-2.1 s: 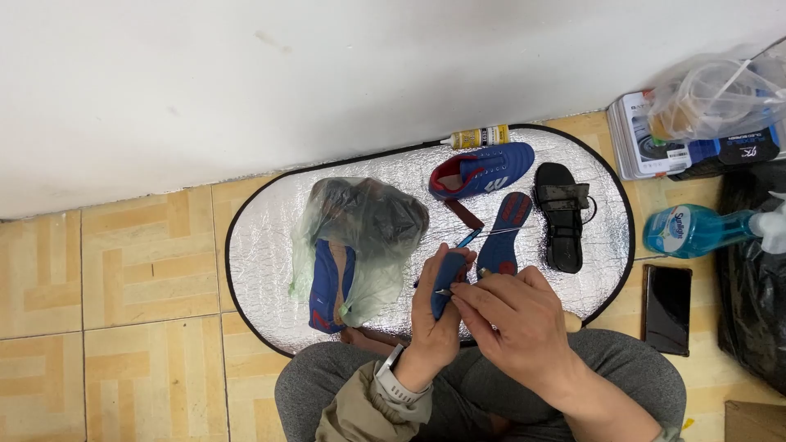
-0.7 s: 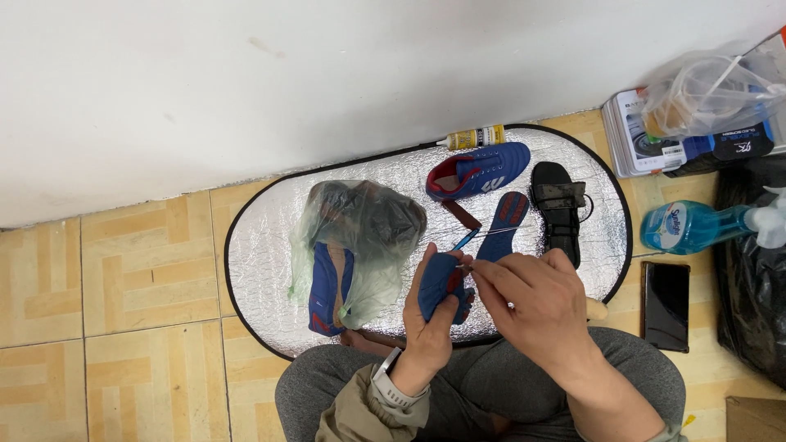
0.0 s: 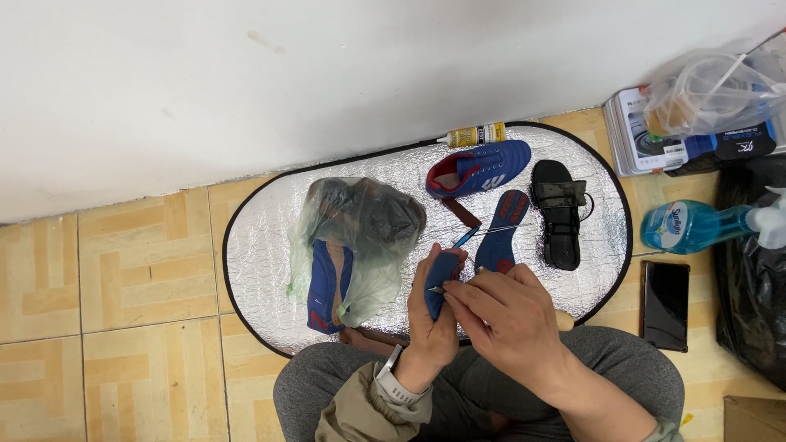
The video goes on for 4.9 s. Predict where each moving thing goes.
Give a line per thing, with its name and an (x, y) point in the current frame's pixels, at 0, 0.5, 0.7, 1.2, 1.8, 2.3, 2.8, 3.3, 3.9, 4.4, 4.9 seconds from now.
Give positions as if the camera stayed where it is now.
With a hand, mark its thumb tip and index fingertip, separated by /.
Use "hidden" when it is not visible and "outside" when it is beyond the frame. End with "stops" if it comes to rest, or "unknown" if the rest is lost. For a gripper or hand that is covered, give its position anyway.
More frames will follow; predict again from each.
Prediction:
blue and red shoe sole: (442, 279) (442, 286) (442, 287) (443, 314) (423, 391) (425, 415) (439, 411) (451, 403) (450, 383) (421, 368) (445, 372)
awl with pale wooden handle: (510, 307) (527, 286) (535, 279) (545, 280) (576, 318) (589, 342) (599, 345) (607, 363) (599, 360) (711, 363) (557, 353)
left hand: (458, 291)/(442, 243) (445, 301)/(427, 245) (447, 301)/(431, 241) (430, 293)/(454, 240) (408, 294)/(485, 299) (422, 322)/(496, 313) (431, 322)/(497, 351) (445, 314)/(500, 294) (433, 299)/(489, 279) (398, 298)/(442, 288) (399, 299)/(453, 293)
right hand: (453, 296)/(448, 287) (467, 270)/(462, 258) (475, 266)/(470, 254) (498, 274)/(488, 269) (514, 339)/(479, 325) (488, 337)/(472, 339) (499, 341)/(480, 337) (501, 341)/(491, 326) (499, 341)/(498, 327) (644, 340)/(613, 326) (520, 328)/(507, 322)

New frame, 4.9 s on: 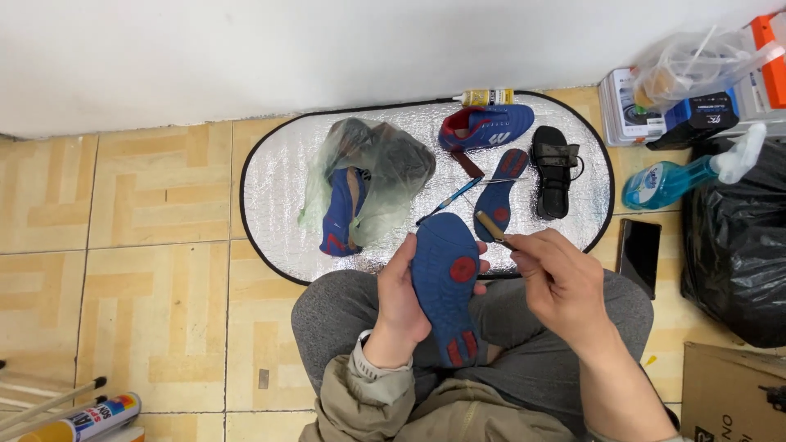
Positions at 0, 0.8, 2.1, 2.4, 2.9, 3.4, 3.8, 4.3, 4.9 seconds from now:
blue and red shoe sole: (446, 289) (407, 186) (452, 192) (459, 190) (466, 195) stops
awl with pale wooden handle: (547, 264) (521, 158) (408, 116) (418, 144) (400, 135) (429, 138) (440, 134) (437, 124) (420, 131)
left hand: (411, 219)/(458, 223) (355, 145)/(398, 128) (439, 207)/(444, 190) (444, 211)/(448, 190) (443, 212)/(450, 193) (443, 216)/(448, 194) (441, 214)/(446, 193) (439, 216)/(445, 196) (443, 218)/(450, 208)
right hand: (517, 245)/(507, 239) (540, 219)/(532, 212) (470, 215)/(469, 198) (454, 224)/(450, 206) (439, 225)/(435, 206) (463, 219)/(460, 200) (476, 209)/(475, 189) (469, 209)/(469, 187) (459, 224)/(459, 200)

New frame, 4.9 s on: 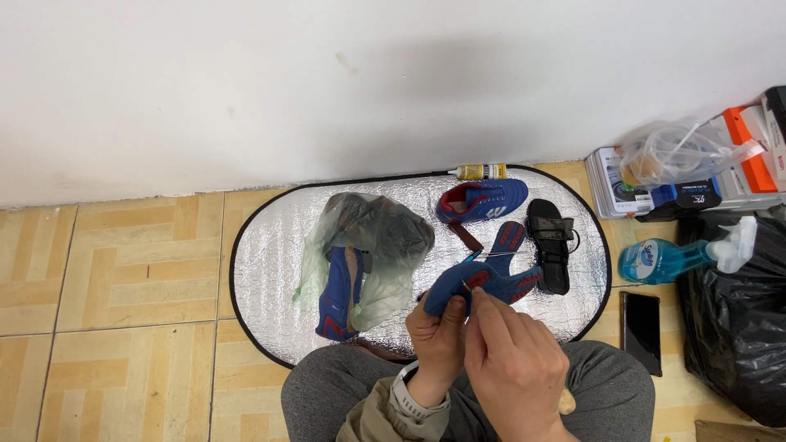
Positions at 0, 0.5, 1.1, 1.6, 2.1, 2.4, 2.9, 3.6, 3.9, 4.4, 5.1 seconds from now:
blue and red shoe sole: (476, 280) (473, 277) (464, 274) (465, 274) (448, 279) (439, 284) (424, 291) (432, 307) (440, 321) (447, 362) (457, 368)
awl with pale wooden handle: (521, 349) (498, 365) (483, 369) (491, 363) (558, 286) (530, 287) (529, 281) (524, 297) stops
reddish-brown sandpaper strip: (464, 237) (464, 237) (464, 237) (464, 237) (464, 237) (464, 237) (464, 237) (461, 233) (492, 237) (465, 303) (471, 294)
left hand: (458, 303)/(464, 290) (456, 295)/(462, 293) (448, 296)/(449, 276) (447, 298)/(442, 281) (428, 284)/(426, 269) (420, 268)/(417, 253) (399, 262)/(395, 253) (412, 290)/(420, 249) (400, 275)/(447, 257) (421, 291)/(474, 282) (432, 306)/(480, 282)
right hand: (480, 317)/(480, 294) (464, 321)/(463, 303) (450, 329)/(448, 316) (457, 321)/(455, 311) (553, 278)/(559, 265) (510, 271)/(506, 266) (475, 298)/(481, 282) (466, 247)/(470, 240) (488, 241)/(482, 236) (474, 287)/(473, 281) (511, 265)/(497, 264)

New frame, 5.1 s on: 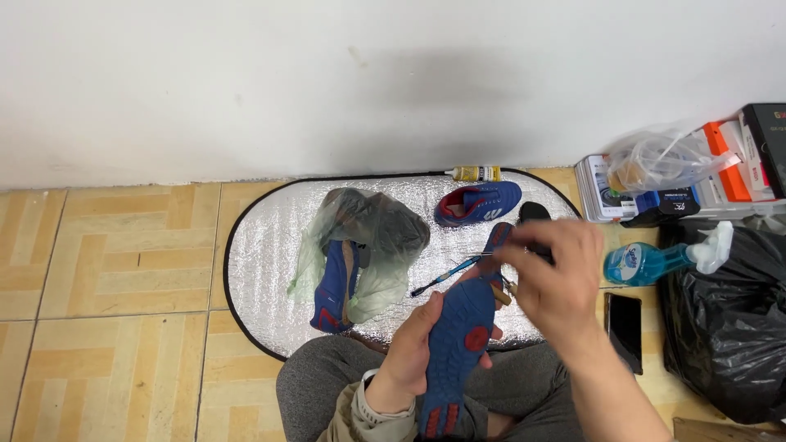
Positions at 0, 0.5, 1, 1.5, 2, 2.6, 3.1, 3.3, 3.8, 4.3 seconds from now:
reddish-brown sandpaper strip: (497, 259) (480, 282) (474, 305) (495, 299) (496, 278) (510, 263) (489, 288) (495, 297) (526, 272) (522, 292)
left hand: (434, 292)/(479, 272) (439, 295)/(473, 270) (433, 289)/(454, 296) (437, 285)/(482, 288) (435, 288)/(476, 289) (438, 287)/(483, 288) (443, 291)/(476, 301) (445, 290)/(488, 286) (440, 288)/(486, 287) (443, 284)/(488, 293)
right hand: (512, 254)/(499, 252) (482, 288)/(479, 275) (460, 318)/(456, 313) (474, 299)/(484, 301) (484, 289)/(480, 287) (487, 269)/(483, 271) (461, 302)/(457, 300) (463, 321)/(460, 311) (505, 286)/(500, 280) (496, 313)/(490, 317)

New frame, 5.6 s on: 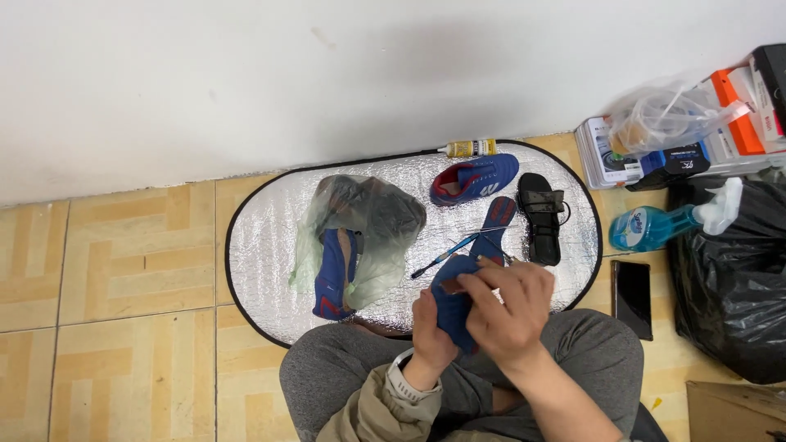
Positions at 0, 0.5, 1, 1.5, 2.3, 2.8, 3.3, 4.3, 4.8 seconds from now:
blue and red shoe sole: (454, 303) (444, 300) (453, 307) (471, 306) (469, 311) (457, 323) (453, 330) (440, 343) (441, 348)
reddish-brown sandpaper strip: (467, 284) (470, 284) (475, 265) (498, 263) (514, 275) (495, 317) (511, 271) (505, 273) (497, 310)
left hand: (424, 296)/(454, 278) (412, 295)/(445, 268) (420, 310)/(456, 276) (480, 333)/(476, 278) (478, 308)/(481, 294) (471, 316)/(479, 297) (469, 322)/(470, 314) (443, 309)/(467, 275) (455, 316)/(465, 273)
right hand: (471, 289)/(464, 275) (469, 283)/(468, 278) (474, 268)/(464, 261) (508, 268)/(498, 258) (507, 274)/(506, 276) (476, 317)/(475, 315) (504, 282)/(493, 266) (486, 273)/(482, 265) (480, 314)/(468, 307)

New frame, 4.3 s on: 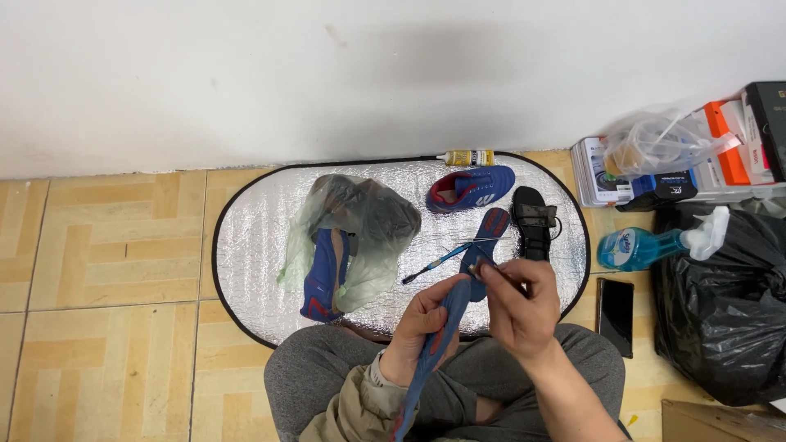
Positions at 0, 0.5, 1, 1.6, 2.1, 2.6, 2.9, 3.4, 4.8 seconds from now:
blue and red shoe sole: (436, 345) (437, 350) (439, 354) (460, 369) (449, 324) (451, 321) (444, 325) (430, 312) (440, 301)
reddish-brown sandpaper strip: (506, 279) (497, 316) (512, 313) (522, 279) (484, 313) (504, 304) (493, 282) (472, 309) (452, 335)
left hand: (442, 312)/(466, 279) (453, 319)/(464, 277) (453, 333)/(473, 288) (477, 353)/(483, 302) (451, 316)/(455, 310) (449, 313)/(451, 314) (442, 316)/(440, 323) (435, 304)/(432, 303) (442, 309)/(438, 299)
right hand: (487, 278)/(485, 270) (479, 318)/(468, 311) (498, 321)/(491, 316) (524, 293)/(514, 277) (468, 315)/(465, 306) (495, 313)/(490, 297) (490, 302)/(480, 282) (469, 322)/(466, 301) (435, 337)/(425, 329)

